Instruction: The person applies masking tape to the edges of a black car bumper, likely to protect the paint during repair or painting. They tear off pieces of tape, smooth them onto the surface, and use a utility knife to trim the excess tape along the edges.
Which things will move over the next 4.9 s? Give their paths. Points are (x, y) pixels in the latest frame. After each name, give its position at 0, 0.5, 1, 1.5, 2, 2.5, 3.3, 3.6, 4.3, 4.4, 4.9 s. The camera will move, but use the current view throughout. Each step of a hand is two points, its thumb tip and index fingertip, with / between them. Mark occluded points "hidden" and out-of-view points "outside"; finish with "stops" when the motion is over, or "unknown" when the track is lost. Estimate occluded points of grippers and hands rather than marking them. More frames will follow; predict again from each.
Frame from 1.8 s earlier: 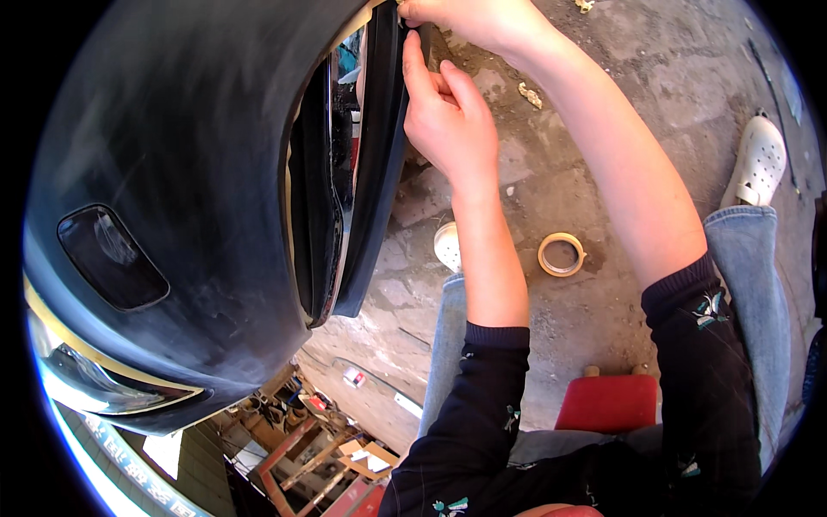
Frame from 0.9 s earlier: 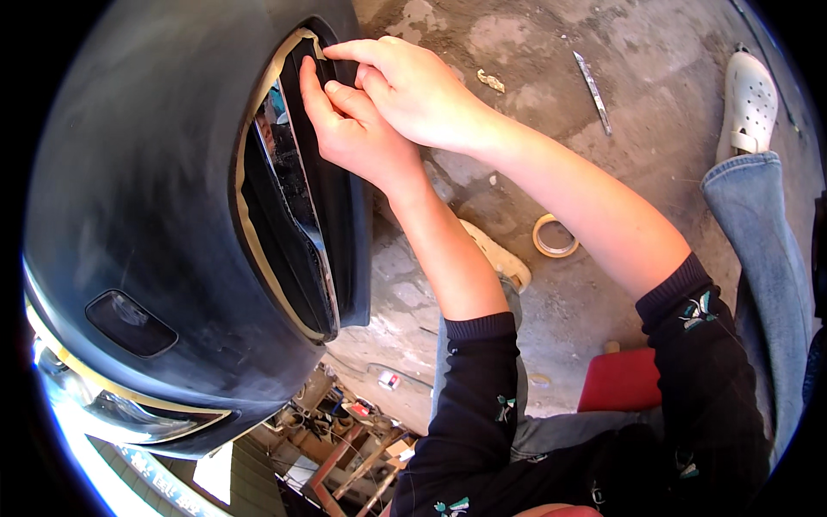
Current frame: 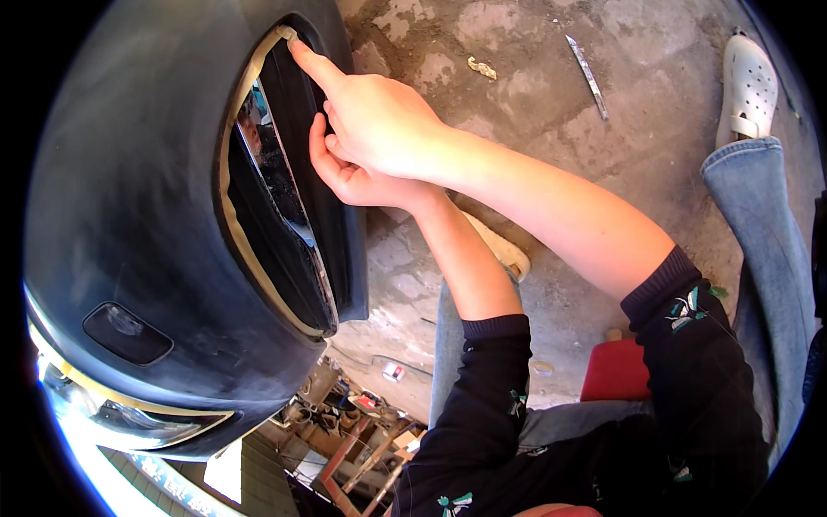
roll of yellow masking tape: (557, 223) (559, 222) (548, 216) (523, 271) (511, 275) (561, 236) (577, 218) (579, 221) (563, 218) (564, 216) (597, 215)
small piece of masking tape: hidden hidden hidden hidden hidden (570, 196) (598, 192) (594, 204) (602, 205) (603, 207) (601, 225)
left hand: (384, 128)/(373, 118) (539, 189)/(532, 189) (565, 225)/(555, 223) (508, 267)/(503, 248) (491, 264)/(492, 257) (502, 213)/(482, 182) (569, 201)/(564, 188) (565, 203)/(564, 199) (584, 219)/(579, 205) (585, 222)/(578, 210) (586, 219)/(585, 232)
right hand: (339, 131)/(310, 64) (442, 232)/(440, 223) (588, 225)/(587, 206) (528, 251)/(533, 245) (510, 264)/(526, 256) (589, 205)/(579, 197) (636, 211)/(616, 198) (626, 220)/(609, 211) (608, 213)/(621, 207) (611, 216)/(624, 210) (614, 231)/(641, 231)

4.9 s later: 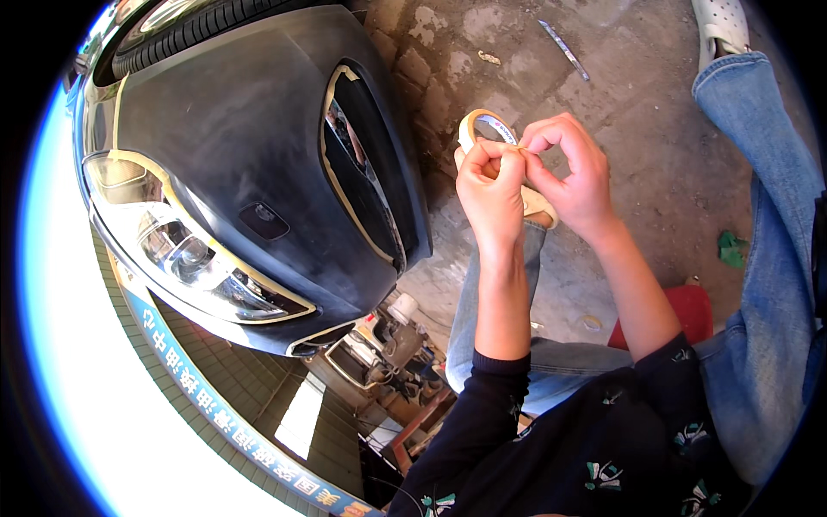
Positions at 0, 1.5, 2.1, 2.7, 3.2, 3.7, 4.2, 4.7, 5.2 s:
roll of yellow masking tape: (487, 137) (506, 159) (459, 277) (458, 285) (458, 286) (459, 286) (457, 284) (459, 285) (408, 245)
small piece of masking tape: (519, 147) (497, 136) (359, 66) (342, 67) (340, 65) (342, 66) (343, 63) (350, 57) (408, 242)
left hand: (514, 146)/(517, 155) (473, 162)/(477, 137) (425, 292)/(436, 260) (421, 302)/(436, 270) (420, 303)/(438, 270) (422, 306)/(437, 270) (422, 305)/(436, 270) (424, 306)/(434, 269) (403, 260)/(401, 242)
right hand: (528, 150)/(540, 145) (519, 145)/(511, 136) (371, 70)/(372, 68) (353, 62)/(358, 61) (350, 62)/(355, 61) (353, 61)/(356, 61) (351, 60)/(358, 60) (357, 60)/(361, 55) (409, 240)/(411, 234)

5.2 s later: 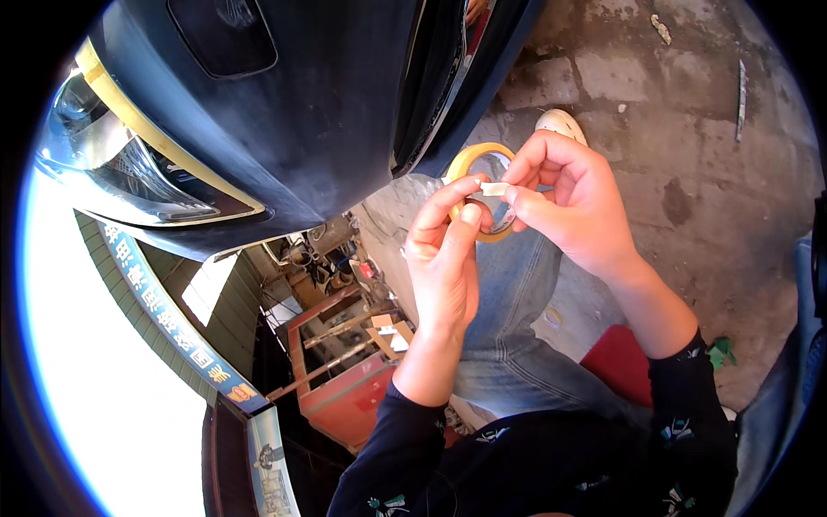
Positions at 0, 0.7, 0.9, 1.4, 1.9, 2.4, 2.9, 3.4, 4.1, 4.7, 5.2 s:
roll of yellow masking tape: (486, 191) (502, 187) (506, 199) (479, 186) (480, 205) (481, 217) (484, 218) (484, 218) (488, 216) (500, 213) (524, 212)
small piece of masking tape: (495, 189) (554, 185) (599, 105) (511, 203) outside outside hidden outside outside outside outside
left hand: (470, 212)/(474, 178) (455, 203)/(455, 192) (457, 211)/(461, 194) (473, 204)/(472, 182) (448, 230)/(451, 216) (440, 255)/(436, 243) (442, 258)/(439, 243) (441, 258)/(438, 243) (441, 254)/(439, 241) (455, 253)/(453, 236) (487, 258)/(482, 208)
right hand: (506, 192)/(513, 184) (539, 189)/(546, 180) (563, 135)/(572, 129) (516, 203)/(521, 196) (578, 21)/(590, 24) outside outside outside outside outside outside

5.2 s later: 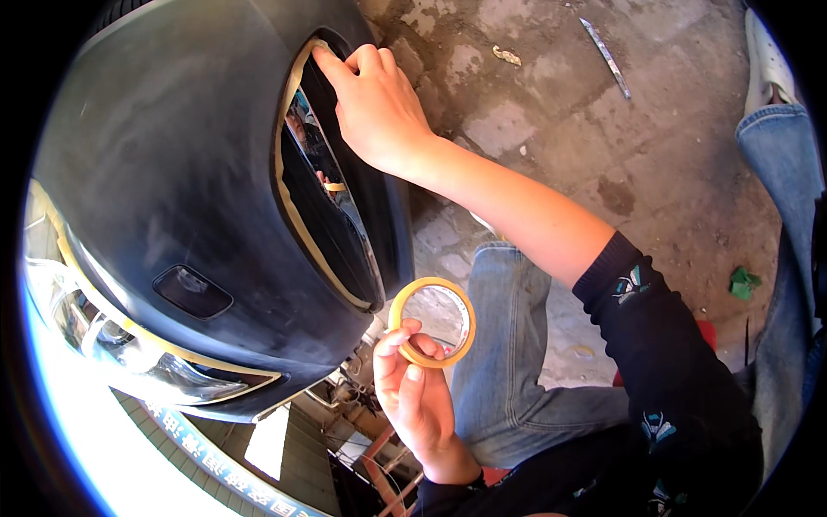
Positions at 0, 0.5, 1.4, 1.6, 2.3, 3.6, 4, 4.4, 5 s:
roll of yellow masking tape: (432, 322) (438, 317) (502, 365) (544, 375) (516, 393) (479, 387) (464, 419) (436, 421) (431, 397)
small piece of masking tape: (317, 44) (285, 73) hidden hidden hidden hidden hidden hidden hidden
short strip of masking tape: hidden hidden hidden (520, 392) (512, 394) (490, 457) (469, 438) (457, 424) (447, 400)
left hand: (414, 369)/(399, 334) (445, 347)/(386, 302) (483, 363)/(479, 344) (501, 385)/(501, 375) (500, 389)/(494, 386) (456, 396)/(405, 344) (447, 417)/(457, 401) (430, 419)/(431, 409) (421, 394)/(429, 374)
right hand: (347, 97)/(325, 54) (437, 267)/(414, 224) (521, 384)/(535, 362) (524, 397)/(549, 379) (512, 405)/(544, 392) (555, 472)/(525, 440) (605, 476)/(493, 459) (528, 453)/(483, 411) (489, 415)/(490, 444)

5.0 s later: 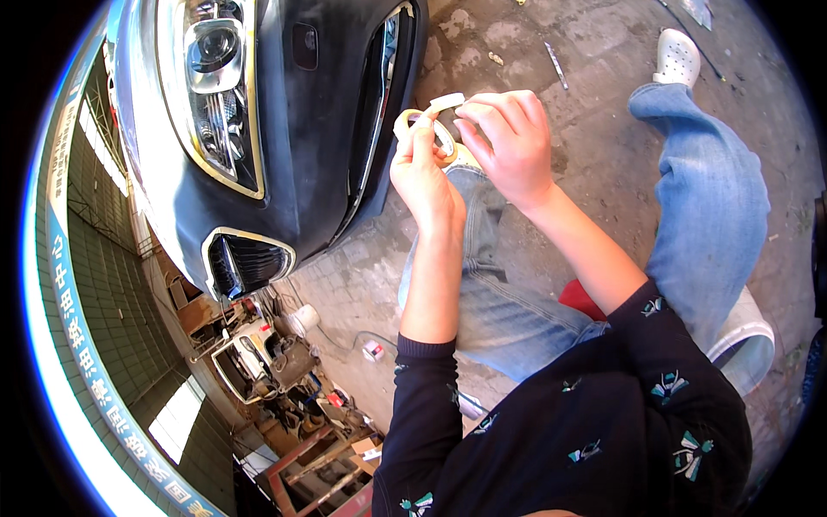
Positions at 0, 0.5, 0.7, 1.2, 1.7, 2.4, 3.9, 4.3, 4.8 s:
roll of yellow masking tape: (425, 137) (444, 142) (395, 150) (409, 143) (419, 148) (428, 148) (435, 149) stops
short strip of masking tape: (447, 101) (452, 102) (455, 65) (422, 13) (415, 7) stops
left hand: (424, 120)/(432, 110) (438, 127)/(441, 109) (385, 157)/(377, 132) (394, 184)/(394, 152) (398, 194)/(401, 156) (407, 194)/(408, 155) (416, 198)/(413, 156) (419, 199)/(414, 157) (440, 173)/(435, 138)
right hand: (467, 121)/(471, 112) (466, 108)/(464, 102) (460, 74)/(464, 70) (425, 17)/(430, 19) (415, 14)/(423, 16) stops

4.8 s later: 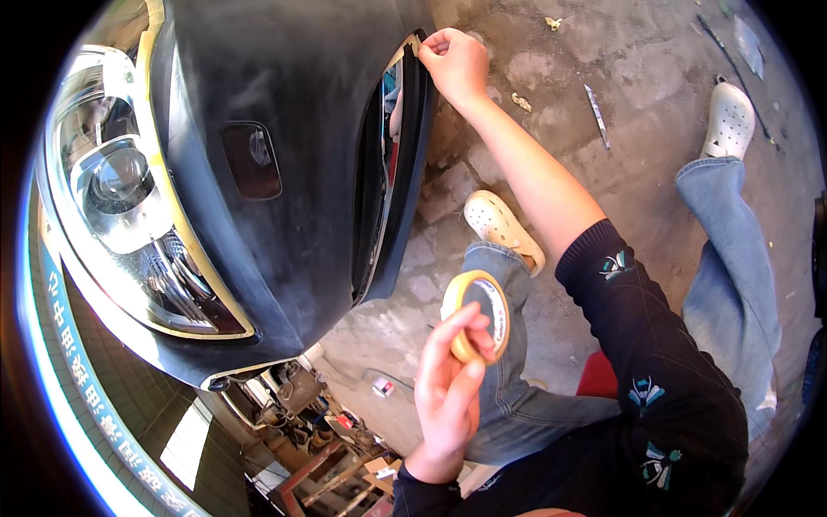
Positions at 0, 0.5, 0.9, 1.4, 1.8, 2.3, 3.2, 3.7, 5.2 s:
roll of yellow masking tape: (476, 318) (489, 207) (529, 174) stops
short strip of masking tape: (416, 43) (418, 46) (433, 52) (463, 66) (454, 64) (440, 48) (438, 51) (448, 63) (424, 41)
left hand: (483, 354)/(475, 299) (515, 220)/(513, 192) (436, 83)/(428, 74) (453, 73)/(461, 72) (448, 71)/(455, 72) (419, 80)/(445, 63) (428, 76)/(431, 64) (435, 69)/(448, 66) (443, 96)/(447, 77)
right hand: (426, 49)/(430, 49) (426, 48)/(430, 49) (433, 53)/(437, 53) (470, 63)/(462, 65) (461, 61)/(462, 73) (446, 48)/(448, 55) (441, 50)/(445, 57) (452, 61)/(456, 69) (425, 49)/(436, 48)

